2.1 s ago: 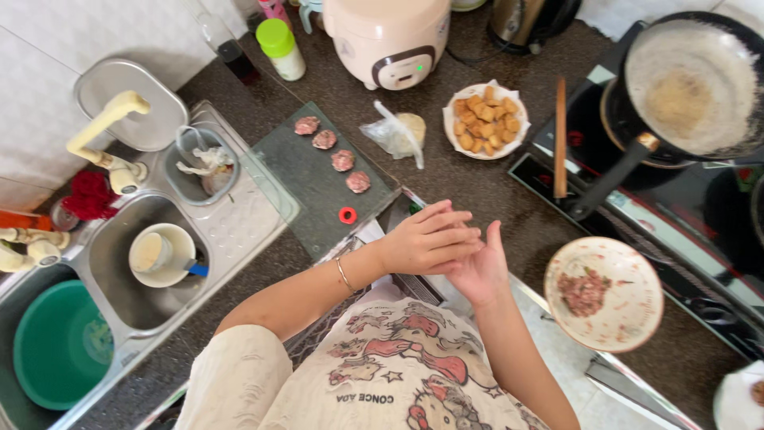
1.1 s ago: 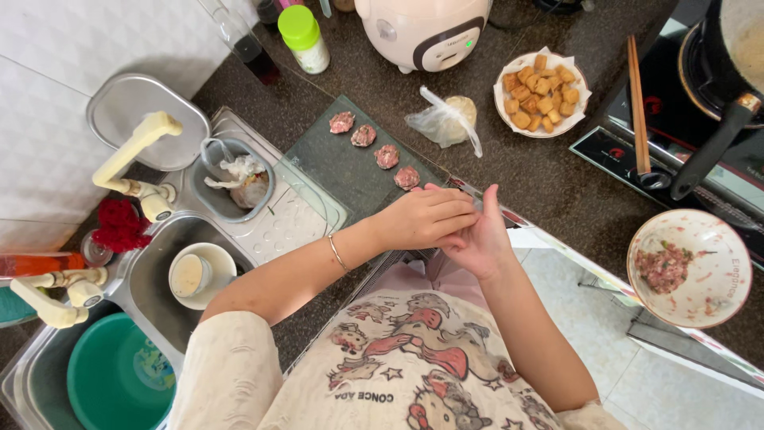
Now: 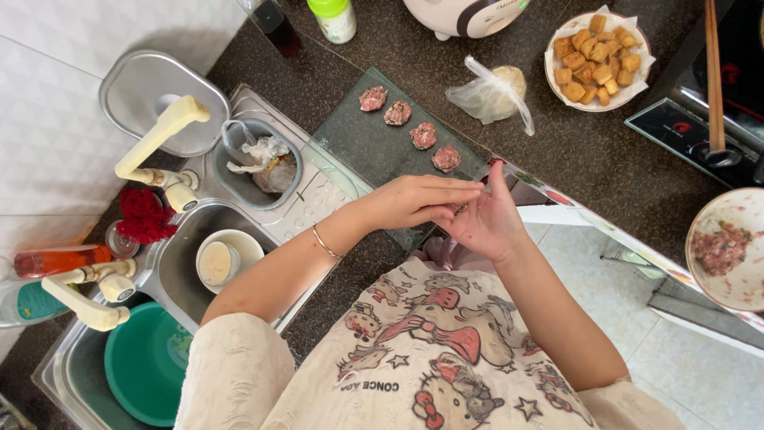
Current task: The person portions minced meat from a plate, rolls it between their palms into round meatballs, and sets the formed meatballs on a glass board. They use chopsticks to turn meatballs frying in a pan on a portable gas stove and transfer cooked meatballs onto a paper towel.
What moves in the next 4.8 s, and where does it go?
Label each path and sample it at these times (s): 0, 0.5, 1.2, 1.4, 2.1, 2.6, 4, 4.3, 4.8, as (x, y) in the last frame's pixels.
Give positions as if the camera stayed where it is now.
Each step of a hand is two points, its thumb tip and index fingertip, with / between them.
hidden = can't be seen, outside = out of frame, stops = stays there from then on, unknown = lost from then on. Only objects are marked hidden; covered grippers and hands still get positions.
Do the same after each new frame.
raw meatball: hidden (447, 203) hidden hidden (412, 185) (358, 153) hidden hidden (351, 133)
left hand: (449, 220)/(472, 197) (443, 209)/(458, 172) (452, 225)/(458, 185) (448, 228)/(460, 190) (399, 177)/(415, 159) (374, 154)/(371, 135) (370, 145)/(371, 128) (371, 143)/(371, 129) (366, 114)/(389, 102)
right hand: (502, 163)/(436, 179) (492, 165)/(432, 171) (469, 171)/(431, 157) (468, 169)/(423, 160) (478, 169)/(432, 172) (461, 180)/(428, 184) (467, 202)/(445, 207) (467, 204)/(448, 209) (476, 209)/(460, 213)

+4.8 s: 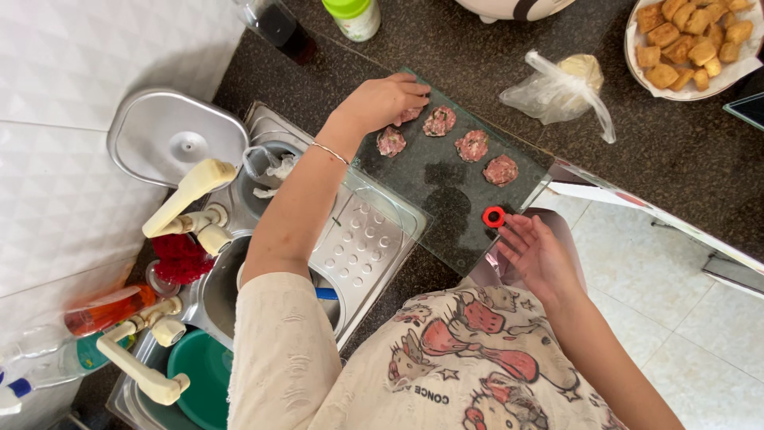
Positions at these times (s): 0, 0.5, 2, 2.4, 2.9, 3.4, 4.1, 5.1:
left hand: (398, 114)/(424, 98) (401, 117)/(420, 106) (423, 138)/(443, 132) (452, 172)/(480, 155) (472, 184)/(501, 164) (581, 236)/(613, 221) outside outside
right hand: (536, 217)/(517, 221) (549, 222)/(531, 225) (488, 190)/(481, 172) (478, 197)/(480, 167) outside outside outside outside

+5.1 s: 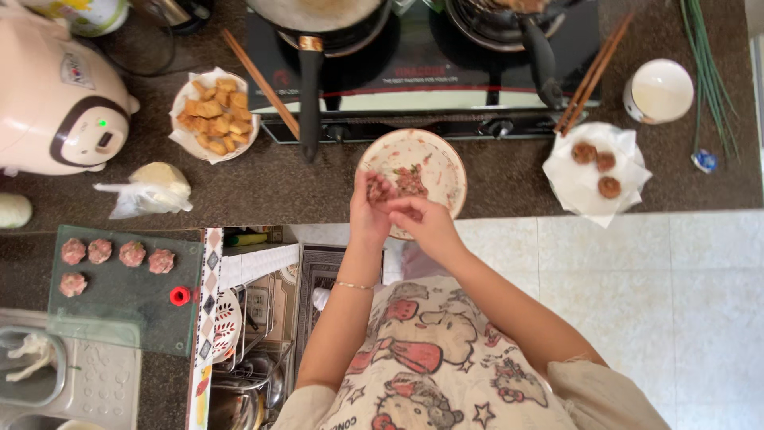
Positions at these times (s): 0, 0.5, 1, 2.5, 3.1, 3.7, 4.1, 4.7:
raw meatball: (380, 189) (257, 228) hidden hidden hidden (446, 218) (456, 219) (439, 219)
left hand: (360, 171)/(372, 174) (227, 221)/(242, 209) (138, 277)/(135, 262) (147, 285)/(118, 267) (274, 247)/(268, 229) (387, 194)/(390, 187) (390, 192)/(393, 192) (432, 228)/(439, 204)
right hand: (394, 218)/(390, 208) (264, 238)/(259, 217) (159, 269)/(145, 275) (163, 263)/(151, 258) (289, 220)/(257, 230) (468, 205)/(440, 199) (475, 204)/(450, 199) (445, 196)/(428, 191)

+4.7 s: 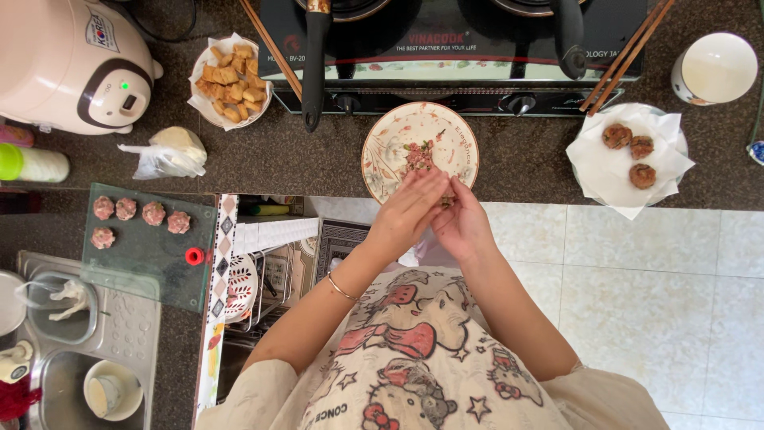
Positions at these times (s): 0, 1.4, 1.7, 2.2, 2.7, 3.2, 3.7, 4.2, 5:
raw meatball: (446, 199) hidden hidden hidden hidden (156, 242) hidden hidden (126, 242)
left hand: (436, 208)/(444, 183) (417, 219)/(424, 194) (371, 227)/(373, 199) (232, 262)/(227, 238) (161, 276)/(155, 255) (155, 236)/(167, 222) (149, 222)/(139, 213) (162, 229)/(144, 213) (272, 202)/(274, 196)
right hand: (458, 176)/(439, 169) (444, 156)/(389, 175) (386, 154)/(339, 186) (242, 186)/(213, 235) (178, 205)/(136, 253) (168, 217)/(176, 228) (182, 244)/(190, 238) (219, 237)/(223, 235) (450, 221)/(451, 217)

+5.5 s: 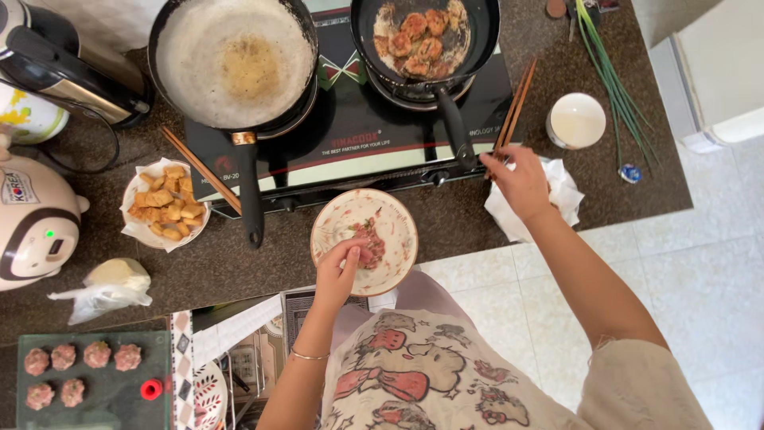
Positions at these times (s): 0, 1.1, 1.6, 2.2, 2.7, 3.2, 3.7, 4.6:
pair of wooden chopsticks: (513, 113) (511, 63) (497, 69) (482, 53) (520, 32) (509, 43) (496, 42) (514, 49)
fried meatball: (430, 49) (430, 49) (430, 49) (422, 39) (425, 33) (421, 37) (418, 37) (430, 35)
left hand: (356, 249)/(365, 243) (352, 226)/(360, 221) (344, 227)/(353, 224) (341, 234)/(350, 229) stops
right hand: (495, 173)/(484, 157) (538, 72)/(542, 64) (519, 81)/(517, 69) (514, 63)/(513, 55) (573, 29)/(569, 22) (557, 44)/(553, 38) (537, 38)/(533, 32) (564, 53)/(561, 47)

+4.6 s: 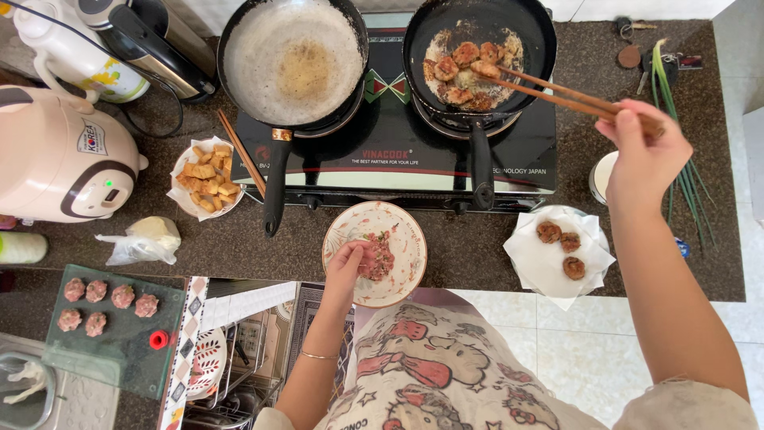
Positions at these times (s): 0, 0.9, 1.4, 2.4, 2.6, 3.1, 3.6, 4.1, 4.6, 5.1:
pair of wooden chopsticks: (571, 98) (621, 232) (581, 323) (518, 113) (516, 104) (546, 58) (514, 84) (553, 70) (571, 90) (541, 80)
fried meatball: (485, 69) (560, 167) (553, 262) (548, 258) stops
fried meatball: (466, 54) (466, 54) (466, 54) (466, 54) (466, 54) (469, 38) (466, 47) (471, 51) (475, 76) (475, 76)
left hand: (359, 247)/(369, 246) (384, 246)/(393, 248) (425, 256)/(433, 260) (340, 253)/(349, 250) (333, 255)/(343, 252) (336, 253)/(345, 249) stops
right hand: (625, 112)/(623, 106) (692, 286)/(688, 280) (602, 373)/(607, 366) (536, 140)/(535, 126) (531, 126)/(527, 111) (594, 65)/(592, 57) (534, 104)/(529, 93) (615, 74)/(609, 70) (614, 102)/(614, 90) (570, 98)/(571, 88)

